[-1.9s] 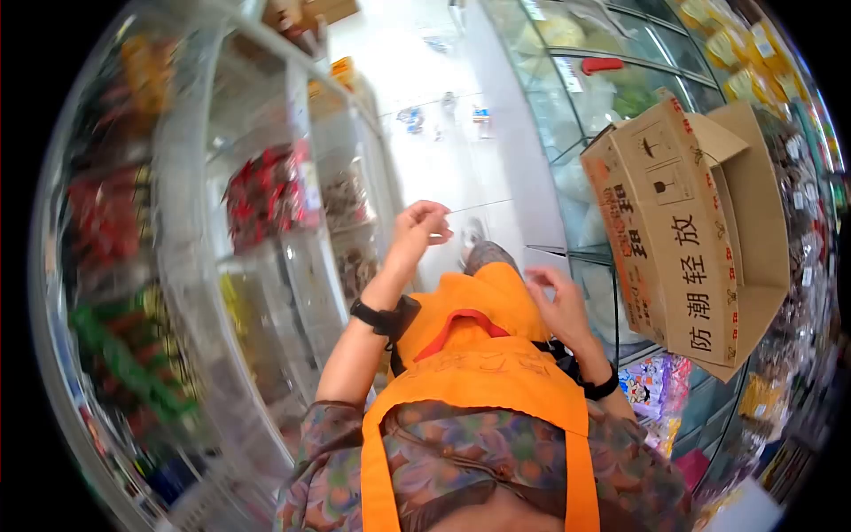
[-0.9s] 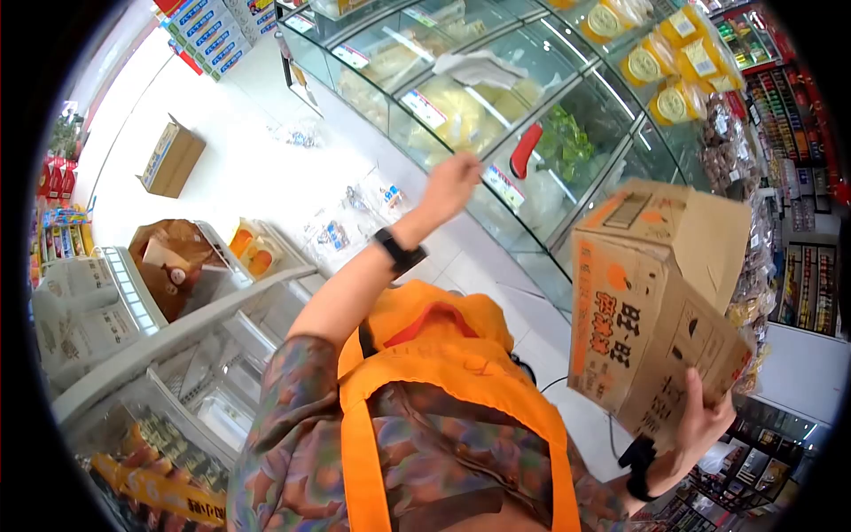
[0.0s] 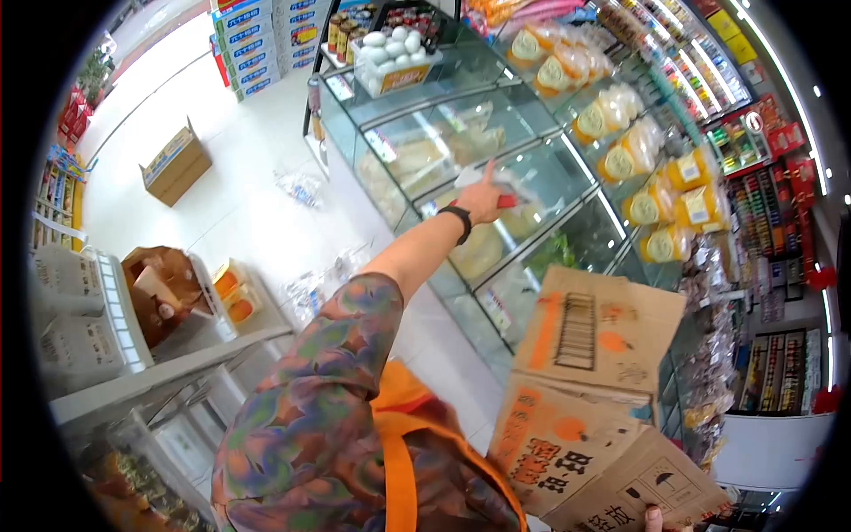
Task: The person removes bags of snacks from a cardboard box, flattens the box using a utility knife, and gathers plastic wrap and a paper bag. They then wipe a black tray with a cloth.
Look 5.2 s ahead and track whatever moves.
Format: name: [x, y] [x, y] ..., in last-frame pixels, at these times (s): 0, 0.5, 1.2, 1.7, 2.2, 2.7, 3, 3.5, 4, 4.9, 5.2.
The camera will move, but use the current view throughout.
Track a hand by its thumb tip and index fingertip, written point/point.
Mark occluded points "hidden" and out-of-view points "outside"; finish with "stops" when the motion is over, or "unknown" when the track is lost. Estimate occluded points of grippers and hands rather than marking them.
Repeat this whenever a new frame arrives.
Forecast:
orange-printed cardboard box: [598, 406] [524, 270] [237, 157] [234, 166] [198, 126] [190, 160] [194, 172] [191, 170] [190, 173] [186, 172] [182, 174]
red utility knife: [503, 202] [357, 197] [250, 224] [200, 241] [161, 163] [162, 185] [169, 195] stops
white cloth: [499, 184] [399, 207] hidden hidden hidden [154, 191] [166, 201] [164, 205] stops
strip of printed packing tape: hidden hidden hidden [207, 159] [182, 118] [176, 156] [180, 171] [178, 173] [177, 174] stops
left hand: [494, 210]/[496, 198] [376, 179]/[376, 177] [176, 235]/[194, 227] [192, 207]/[205, 213] [168, 141]/[170, 156] [169, 169]/[169, 185] [174, 180]/[175, 195] [175, 179]/[175, 201] [176, 179]/[172, 199] stops
right hand: [651, 506]/[665, 502] [712, 390]/[738, 355] [285, 64]/[297, 59] [227, 98]/[237, 113] [199, 91]/[207, 90] [187, 136]/[195, 135] [193, 154]/[199, 150] [186, 158]/[187, 161] [190, 161]/[191, 164] [174, 170]/[177, 171] [174, 167]/[176, 169]

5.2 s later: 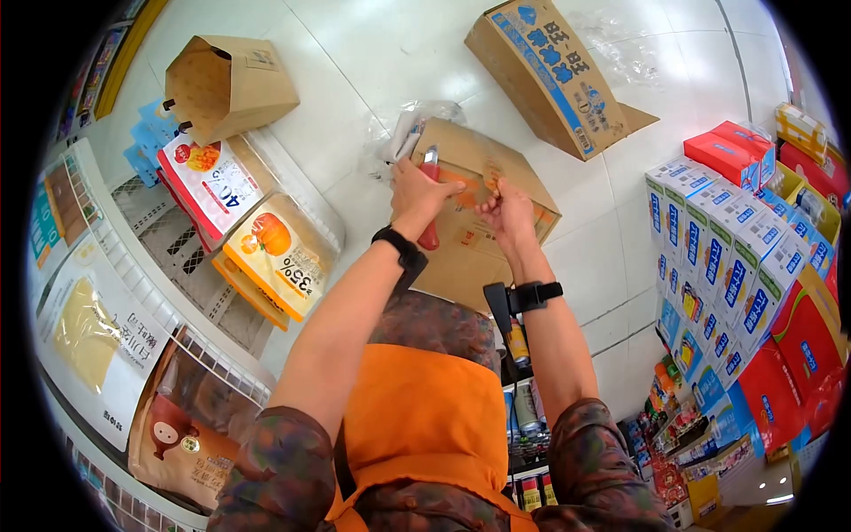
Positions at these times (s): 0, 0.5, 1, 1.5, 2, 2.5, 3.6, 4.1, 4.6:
orange-printed cardboard box: [476, 206] [524, 249] outside outside hidden hidden hidden hidden hidden
red utility knife: [429, 193] [438, 359] outside hidden hidden hidden hidden hidden hidden
white cloth: [402, 137] [377, 270] outside hidden hidden hidden hidden hidden hidden
strip of printed packing tape: [492, 162] [540, 219] outside hidden hidden hidden hidden hidden hidden
left hand: [457, 184]/[412, 160] [481, 366]/[485, 353] outside unknown
right hand: [503, 177]/[494, 192] [510, 356]/[503, 375] outside unknown

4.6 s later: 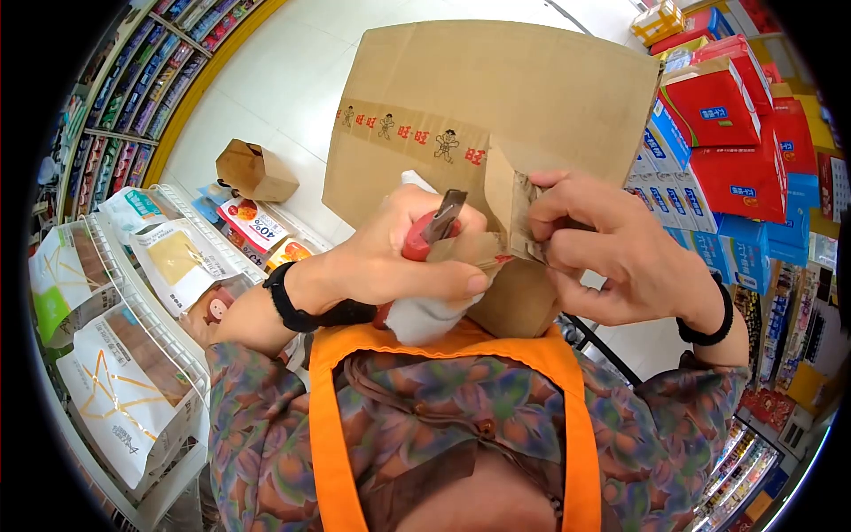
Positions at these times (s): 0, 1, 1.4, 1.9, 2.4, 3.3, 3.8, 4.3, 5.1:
orange-printed cardboard box: [492, 153] [447, 155] [498, 173] [487, 183] [492, 188] [493, 192] [488, 191] [496, 193] [493, 168]
red utility knife: [419, 242] [455, 271] [509, 286] [461, 272] [423, 219] [452, 248] [418, 226] [446, 155] [467, 192]
white cloth: [425, 313] [421, 324] [466, 332] [448, 308] [433, 288] [432, 282] [427, 276] [460, 224] [477, 263]
strip of printed packing tape: [419, 137] [385, 170] [441, 162] [437, 165] [450, 164] [443, 159] [445, 161] [504, 210] [464, 147]
left hand: [483, 291]/[445, 275] [502, 316]/[451, 295] [547, 326]/[508, 313] [475, 275]/[475, 258] [476, 238]/[442, 224] [470, 270]/[449, 254] [451, 254]/[444, 253] [497, 189]/[478, 165] [536, 185]/[523, 189]
right hand: [569, 267]/[568, 252] [560, 256]/[524, 193] [560, 52]/[588, 32] [527, 99]/[583, 91] [546, 102]/[599, 93] [531, 96]/[590, 95] [540, 97]/[592, 94] [533, 94]/[586, 90] [529, 132]/[549, 78]

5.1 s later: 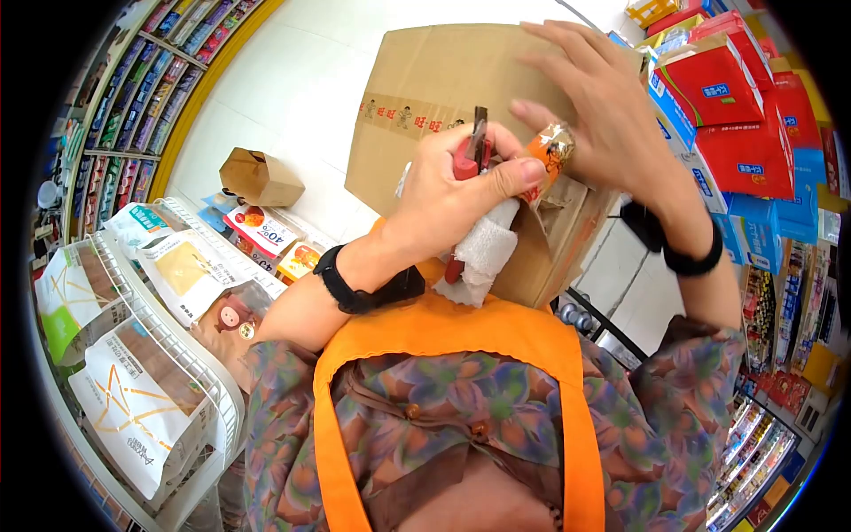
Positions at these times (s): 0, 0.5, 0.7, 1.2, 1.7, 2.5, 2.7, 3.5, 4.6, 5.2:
orange-printed cardboard box: [492, 153] [521, 116] [538, 98] [520, 115] [468, 93] [462, 156] [467, 152] [476, 166] [492, 109] [482, 97]
red utility knife: [465, 180] [469, 104] [472, 102] [231, 45] [541, 114] [55, 185] hidden [306, 191] [258, 122] [361, 64]
white cloth: [481, 253] [503, 216] [511, 222] [371, 239] [513, 462] hidden [93, 115] [326, 247] [290, 202] [322, 60]
strip of printed packing tape: [459, 133] [558, 92] [562, 102] [344, 75] [602, 348] [196, 121] [258, 91] hidden hidden hidden
left hand: [538, 167]/[525, 173] [555, 108]/[540, 105] [566, 120]/[550, 111] [322, 26]/[298, 85] [690, 284]/[537, 242] unknown
right hand: [527, 114]/[542, 57] [575, 166]/[572, 150] [588, 156]/[581, 136] [705, 140]/[686, 118] [656, 43]/outside [486, 12]/[494, 38] [504, 18]/[511, 42] [518, 26]/[530, 54] [611, 17]/[628, 22] outside

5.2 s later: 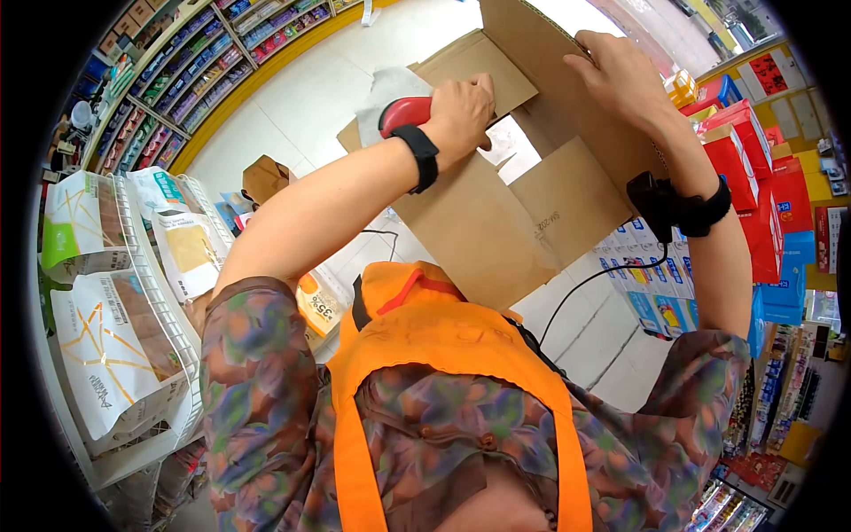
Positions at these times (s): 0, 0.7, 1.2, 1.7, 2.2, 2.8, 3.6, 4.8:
orange-printed cardboard box: [512, 166] [463, 184] [454, 176] [450, 172] [352, 124] [345, 50] [372, 129] [372, 129]
red utility knife: [419, 113] [428, 123] [438, 106] [294, 103] [191, 67] outside [264, 33] [356, 98]
white cloth: [388, 100] [350, 141] [348, 134] [276, 180] [210, 85] [244, 26] [310, 18] [373, 104]
left hand: [483, 132]/[467, 84] [420, 129]/[406, 124] [418, 111]/[425, 68] [296, 105]/[295, 59] [218, 24]/[213, 30] outside [286, 9]/[288, 2] [372, 92]/[378, 92]
right hand: [570, 54]/[591, 57] [491, 180]/[484, 159] [508, 163]/[519, 162] [616, 175]/[622, 193] [517, 301]/[519, 283] [473, 95]/[467, 85] [380, 102]/[382, 103] [463, 140]/[479, 123]

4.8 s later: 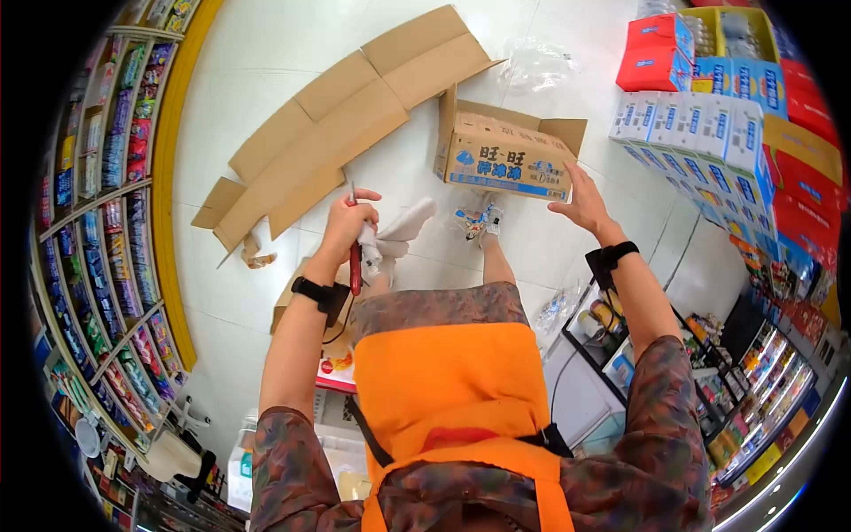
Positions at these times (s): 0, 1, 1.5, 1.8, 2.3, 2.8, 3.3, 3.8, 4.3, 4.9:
red utility knife: [355, 246] [425, 240] [462, 235] [439, 219] [399, 182] [404, 169] [428, 131] [423, 134] [443, 206] [512, 281]
white cloth: [392, 237] [441, 230] [478, 230] [446, 234] [414, 216] [425, 202] [451, 161] [450, 166] [394, 220] [452, 386]
blue-printed cardboard box: [509, 150] [509, 159] [493, 152] [486, 148] [458, 169] [465, 156] [488, 145] [491, 143] [461, 155] [556, 241]
left hand: [371, 213]/[376, 199] [433, 217]/[435, 211] [484, 204]/[471, 190] [465, 222]/[444, 188] [419, 180]/[399, 171] [422, 167]/[410, 163] [445, 136]/[430, 135] [447, 141]/[428, 141] [479, 187]/[465, 182] [541, 286]/[596, 246]
right hand: [553, 205]/[565, 161] [544, 144]/[549, 153] [552, 179]/[559, 169] [525, 184]/[525, 179] [521, 133]/[511, 141] [447, 133]/[455, 135] [475, 112]/[485, 115] [453, 118]/[460, 134] [480, 187]/[496, 207] [585, 321]/[605, 349]

